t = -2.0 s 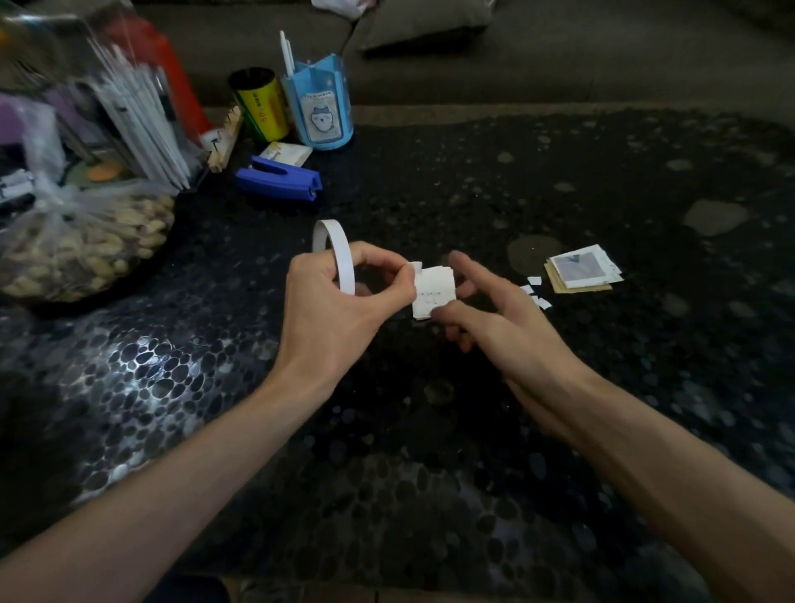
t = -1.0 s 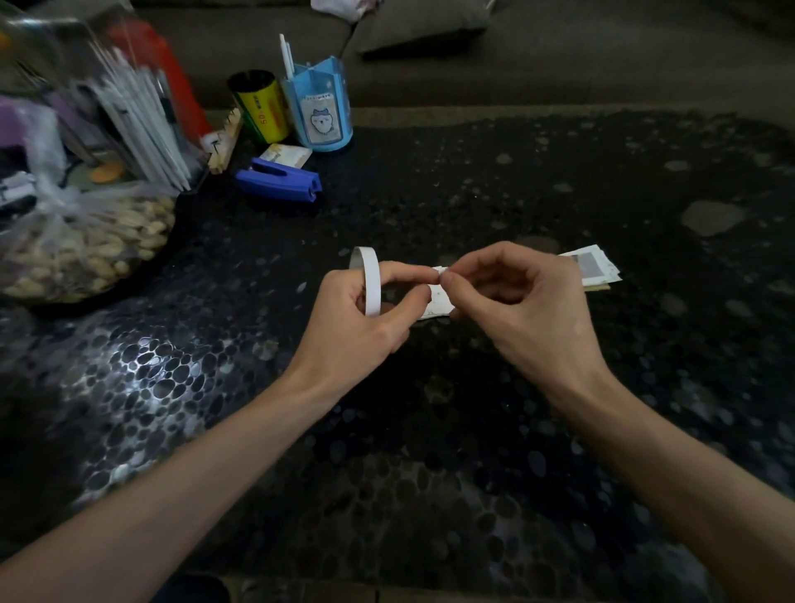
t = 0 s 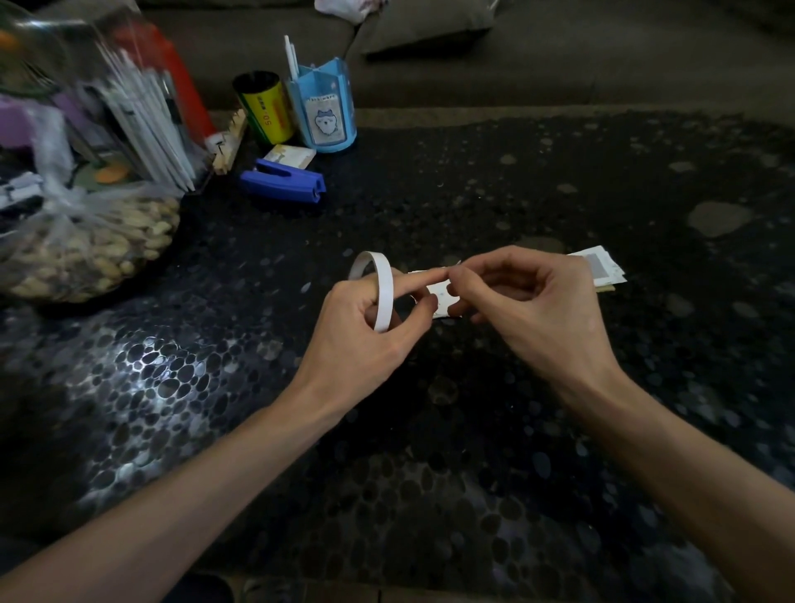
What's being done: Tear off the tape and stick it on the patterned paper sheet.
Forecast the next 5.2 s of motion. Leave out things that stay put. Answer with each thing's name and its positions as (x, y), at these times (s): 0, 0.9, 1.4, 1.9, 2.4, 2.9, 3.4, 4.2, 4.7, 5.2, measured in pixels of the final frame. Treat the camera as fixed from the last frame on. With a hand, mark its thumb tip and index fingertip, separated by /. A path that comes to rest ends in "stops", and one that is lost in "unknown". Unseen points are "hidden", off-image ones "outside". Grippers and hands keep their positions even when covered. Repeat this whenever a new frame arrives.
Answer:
white tape roll: (375, 290) (368, 284) (368, 283) (362, 280) (376, 282) (374, 280) (366, 272) (364, 270) stops
small piece of tape: (453, 267) (446, 269) (444, 275) (438, 278) (452, 292) (453, 285) (442, 274) (439, 273) stops
left hand: (428, 299)/(443, 267) (429, 293)/(439, 271) (429, 291)/(440, 276) (423, 296)/(434, 284) (434, 304)/(446, 298) (433, 297)/(447, 289) (425, 289)/(437, 281) (426, 286)/(437, 277) (421, 284)/(432, 277) (419, 285)/(430, 277)
right hand: (458, 276)/(457, 273) (450, 285)/(451, 274) (452, 288)/(450, 271) (445, 288)/(442, 275) (462, 302)/(457, 292) (463, 296)/(457, 287) (450, 283)/(448, 272) (446, 279)/(444, 273) stops

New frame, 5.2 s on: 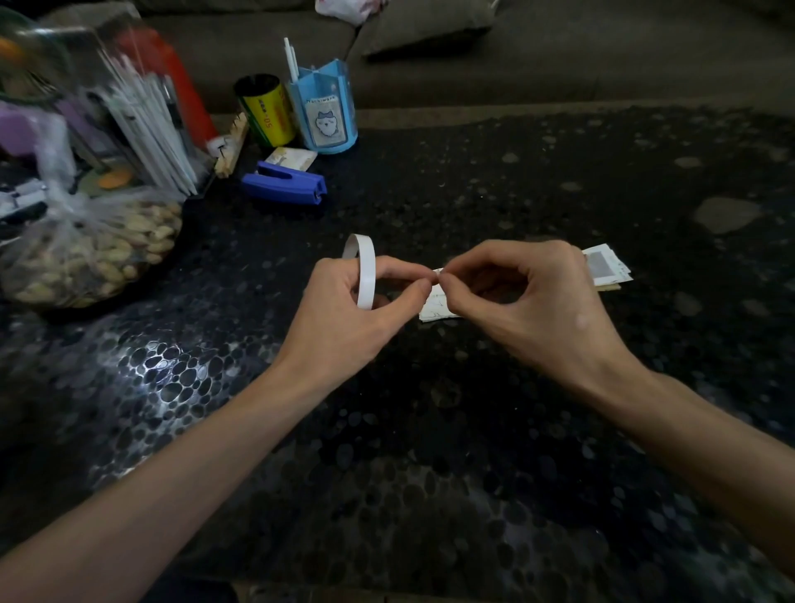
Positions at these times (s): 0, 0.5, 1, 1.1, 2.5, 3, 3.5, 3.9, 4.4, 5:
right hand: (446, 280)/(442, 274) (446, 279)/(442, 275) (446, 282)/(442, 276) (446, 282)/(442, 274) (447, 285)/(444, 272) (449, 283)/(443, 272) (450, 283)/(447, 273) (452, 288)/(460, 283) (456, 271)/(458, 266) (438, 284)/(446, 269)

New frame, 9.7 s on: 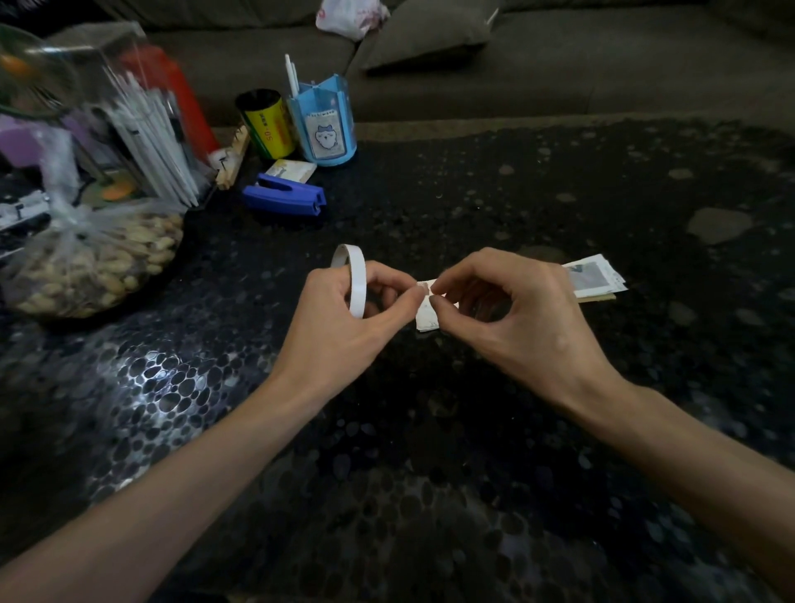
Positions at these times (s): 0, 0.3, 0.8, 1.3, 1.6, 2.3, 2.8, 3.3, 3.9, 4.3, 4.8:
white tape roll: (353, 280) (350, 277) (359, 281) (358, 280) (358, 280) (356, 279) (360, 282) (360, 281) (354, 280) (358, 284) (367, 290)
left hand: (418, 295)/(421, 291) (416, 300)/(421, 292) (413, 301)/(429, 287) (414, 301)/(425, 287) (412, 300)/(426, 287) (413, 296)/(425, 284) (416, 301)/(427, 286) (420, 303)/(431, 289) (414, 300)/(418, 292) (417, 309)/(428, 293) (417, 315)/(437, 292)
right hand: (437, 304)/(439, 290) (433, 301)/(438, 290) (439, 290)/(442, 284) (440, 290)/(435, 285) (440, 288)/(435, 283) (438, 289)/(438, 283) (438, 298)/(437, 288) (436, 298)/(440, 290) (431, 299)/(435, 288) (435, 302)/(437, 290) (442, 301)/(443, 291)

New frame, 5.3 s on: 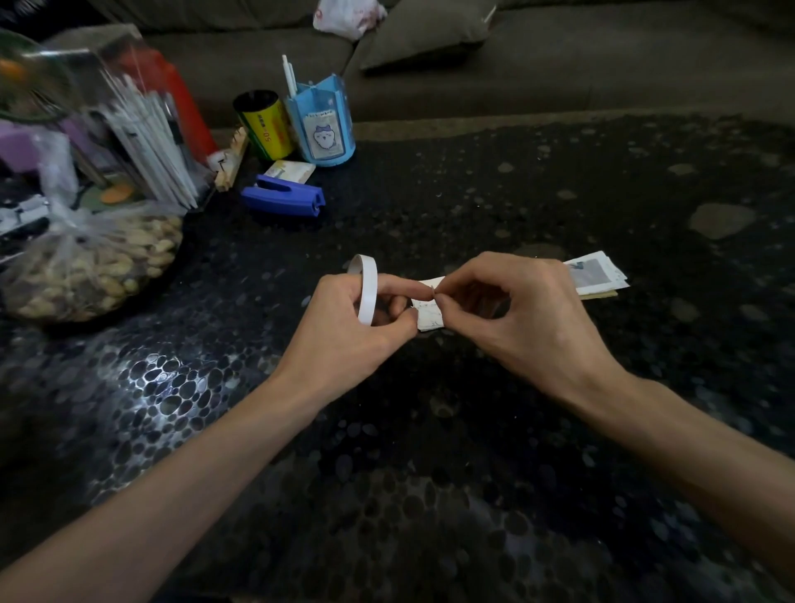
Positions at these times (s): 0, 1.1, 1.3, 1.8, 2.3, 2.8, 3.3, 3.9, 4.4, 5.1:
white tape roll: (364, 288) (368, 289) (353, 282) (348, 279) (359, 281) (356, 280) (355, 280) (356, 280) (355, 279) (351, 284)
small piece of tape: (434, 292) (441, 291) (426, 287) (422, 290) (432, 282) (432, 281) (429, 282) (429, 281) (426, 279) (418, 277)
tape backing scrap: hidden hidden hidden hidden hidden hidden hidden hidden (436, 279) (461, 268)
left hand: (419, 313)/(432, 295) (420, 312)/(438, 292) (422, 299)/(424, 291) (424, 303)/(420, 293) (415, 302)/(429, 287) (414, 301)/(428, 285) (420, 300)/(427, 288) (420, 300)/(427, 287) (415, 299)/(424, 286) (404, 296)/(417, 281)
right hand: (442, 302)/(441, 295) (445, 300)/(451, 294) (444, 291)/(447, 289) (436, 295)/(440, 285) (440, 291)/(440, 285) (441, 288)/(436, 283) (437, 291)/(434, 286) (439, 291)/(434, 285) (446, 282)/(443, 277) (474, 262)/(472, 263)

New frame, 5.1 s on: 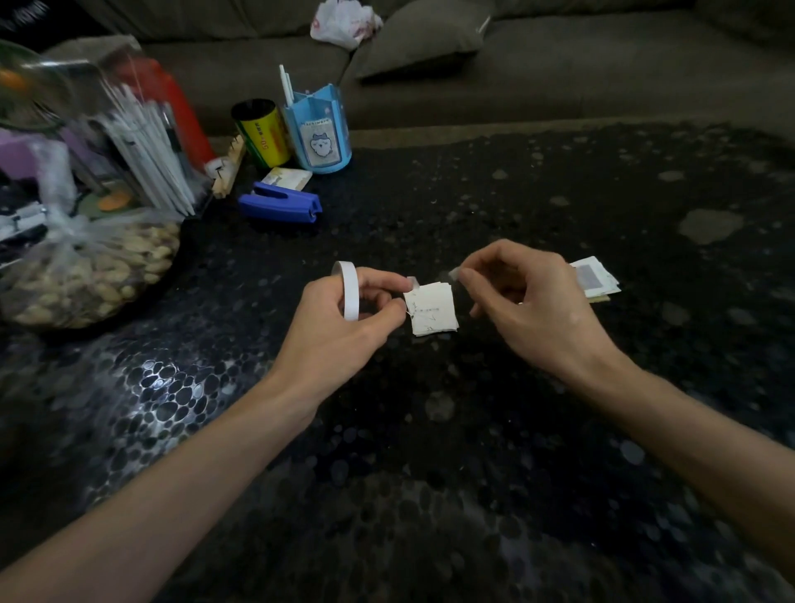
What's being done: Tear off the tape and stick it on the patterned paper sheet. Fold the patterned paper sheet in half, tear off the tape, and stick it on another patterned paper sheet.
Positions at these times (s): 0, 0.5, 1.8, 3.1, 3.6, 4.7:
white tape roll: (347, 290) (348, 292) (329, 285) (320, 297) (338, 311) (349, 319)
small piece of tape: (412, 282) (412, 284) (391, 277) (375, 277) (402, 308) (415, 329)
patterned paper sheet: (431, 308) (431, 308) (423, 308) (423, 324) (435, 375) (435, 376)
tape backing scrap: (455, 274) (513, 289) hidden hidden hidden hidden
left hand: (399, 302)/(411, 287) (399, 304)/(411, 289) (380, 295)/(392, 279) (388, 309)/(379, 279) (397, 312)/(404, 317) (409, 329)/(418, 334)
right hand: (468, 268)/(465, 269) (531, 276)/(517, 270) (424, 311)/(430, 286) (430, 307)/(428, 304) (434, 363)/(431, 356) (430, 327)/(421, 335)

